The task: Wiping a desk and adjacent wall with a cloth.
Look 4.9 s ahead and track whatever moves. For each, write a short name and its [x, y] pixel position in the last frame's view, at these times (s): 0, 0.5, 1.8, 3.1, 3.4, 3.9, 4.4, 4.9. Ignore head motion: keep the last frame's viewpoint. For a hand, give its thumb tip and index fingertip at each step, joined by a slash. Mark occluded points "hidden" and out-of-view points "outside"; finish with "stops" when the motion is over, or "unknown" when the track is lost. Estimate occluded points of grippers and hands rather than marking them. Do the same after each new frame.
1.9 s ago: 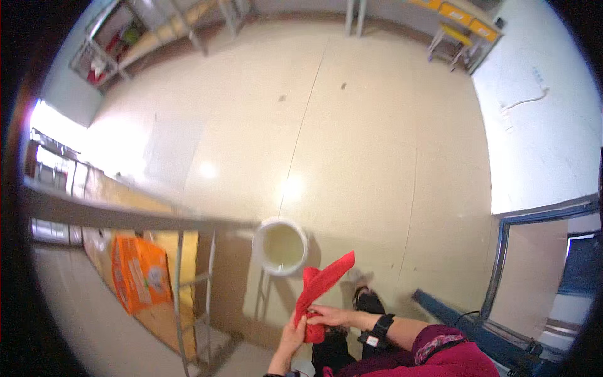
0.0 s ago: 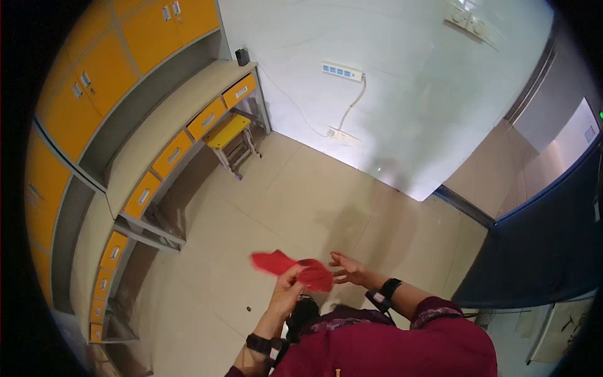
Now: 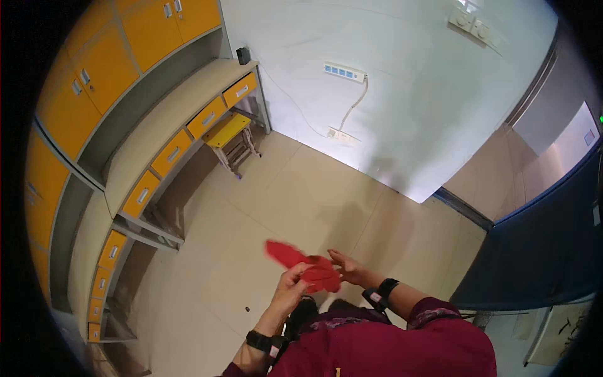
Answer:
red cloth: [309, 268] [318, 231] [356, 132] [338, 107] [300, 77] [306, 80] [321, 87] [326, 95]
left hand: [312, 279]/[317, 270] [305, 231]/[304, 223] [371, 277]/[373, 279] [353, 248]/[355, 250] [353, 257]/[355, 259] [343, 251]/[345, 252] [339, 252]/[341, 253] [339, 253]/[340, 254]
right hand: [335, 257]/[330, 258] [318, 228]/[314, 226] [361, 138]/[359, 136] [343, 112]/[341, 111] [307, 84]/[302, 83] [314, 88]/[310, 86] [327, 93]/[325, 91] [330, 99]/[329, 97]

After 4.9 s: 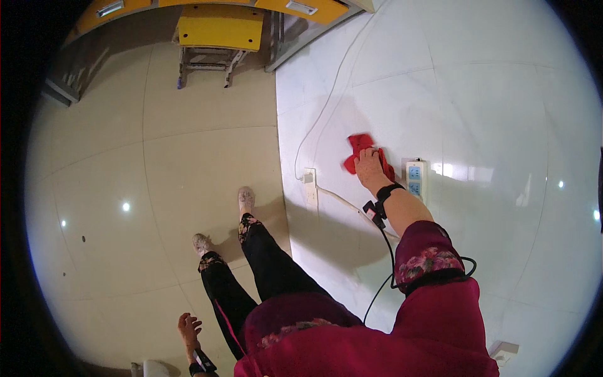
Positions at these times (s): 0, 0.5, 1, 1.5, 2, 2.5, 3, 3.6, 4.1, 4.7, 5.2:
red cloth: [365, 154] [364, 157] [378, 170] [478, 118] [362, 98] [336, 126] [323, 135] [336, 112] [363, 76] [322, 62] [303, 131]
left hand: [188, 316]/[189, 314] [187, 311]/[189, 308] [178, 299]/[179, 297] [157, 271]/[159, 268] [159, 296]/[160, 296] [173, 293]/[174, 293] [178, 296]/[180, 295] [177, 279]/[179, 279] [176, 259]/[178, 259] [186, 273]/[188, 272] [192, 295]/[195, 296]
right hand: [360, 164]/[362, 158] [361, 163]/[364, 157] [374, 170]/[376, 163] [475, 129]/[481, 117] [356, 98]/[359, 93] [330, 129]/[332, 127] [321, 138]/[323, 136] [337, 112]/[339, 110] [367, 87]/[368, 83] [313, 69]/[314, 65] [295, 132]/[296, 129]

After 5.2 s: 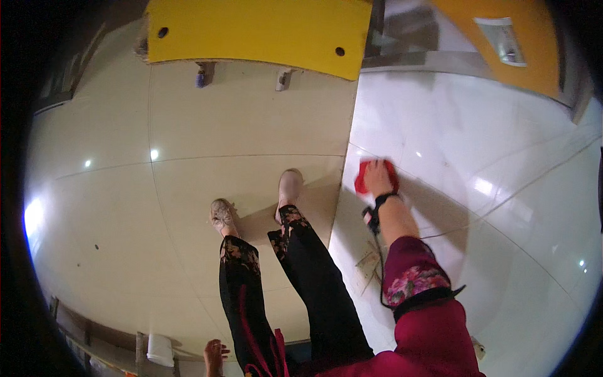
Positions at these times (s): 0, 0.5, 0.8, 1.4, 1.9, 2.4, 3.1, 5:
red cloth: [375, 176] [351, 236] [368, 187] [353, 262] [360, 216] [366, 199] [377, 182] [344, 256]
left hand: [215, 346]/[217, 344] [208, 351]/[208, 348] [198, 345]/[199, 342] [210, 350]/[211, 349] [214, 343]/[216, 341] [208, 344]/[210, 343] [219, 347]/[221, 346] [220, 356]/[221, 354]
right hand: [364, 175]/[366, 168] [340, 231]/[342, 223] [354, 192]/[357, 184] [335, 249]/[335, 240] [356, 224]/[359, 214] [352, 210]/[355, 202] [364, 194]/[367, 185] [338, 257]/[340, 250]

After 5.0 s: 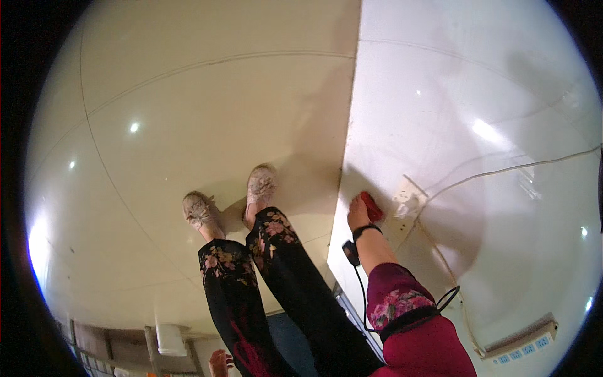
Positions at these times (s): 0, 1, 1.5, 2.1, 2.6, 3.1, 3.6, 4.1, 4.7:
red cloth: [370, 206] outside hidden hidden hidden hidden hidden hidden hidden
white charger plug with cable: [406, 207] [406, 207] [406, 207] [406, 207] [406, 207] [406, 207] [403, 167] [505, 331] [538, 354]
right hand: [364, 209]/[366, 200] outside unknown

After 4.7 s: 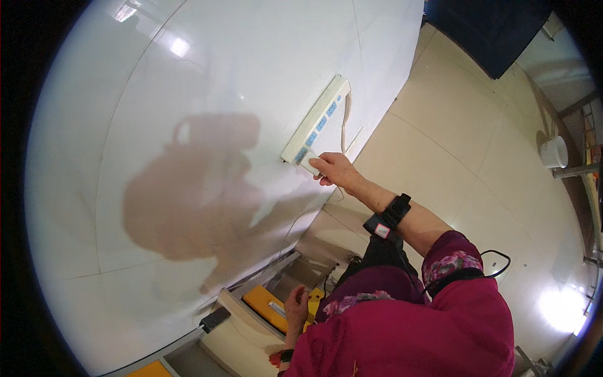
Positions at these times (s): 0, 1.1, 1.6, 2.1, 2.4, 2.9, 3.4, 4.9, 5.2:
red cloth: [276, 359] [276, 359] [276, 359] [271, 368] [274, 358] [244, 315] [243, 328] [156, 330] [162, 310]
white charger plug with cable: [311, 163] [308, 158] [258, 242] stops
left hand: [306, 294]/[303, 288] [314, 268]/[311, 262] [312, 317]/[308, 315] [288, 358]/[275, 362] [288, 352]/[276, 354] [324, 374]/outside [347, 368]/outside outside outside
right hand: [312, 160]/[313, 169] [312, 155]/[317, 167] [346, 242]/[348, 241] [304, 331]/[303, 330] [285, 352]/[274, 348] [262, 322]/[256, 320] [258, 324]/[253, 324] [166, 323]/[158, 322] [171, 314]/[164, 313]

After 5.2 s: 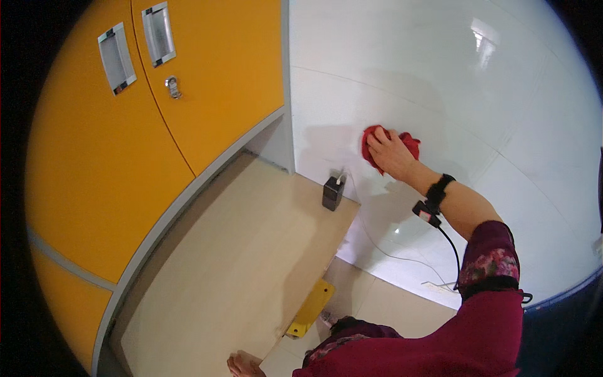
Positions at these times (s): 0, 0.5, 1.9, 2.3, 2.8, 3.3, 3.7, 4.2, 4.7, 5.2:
red cloth: [388, 147] [312, 157] [255, 262] [311, 192] [283, 260] [317, 196] [332, 290] [471, 225] [478, 250] [516, 239]
left hand: [251, 359]/[238, 355] [253, 362]/[238, 357] [269, 371]/[251, 368] [268, 372]/[252, 368] [267, 375]/[249, 365] [266, 376]/[246, 368] [258, 366]/[240, 356] outside outside outside
right hand: [379, 155]/[377, 146] [301, 162]/[300, 153] [260, 275]/[254, 268] [302, 206]/[304, 199] [301, 261]/[297, 253] [305, 205]/[310, 192] [351, 303]/[341, 296] [474, 242]/[469, 234] [473, 262]/[474, 259] [515, 246]/[513, 242]

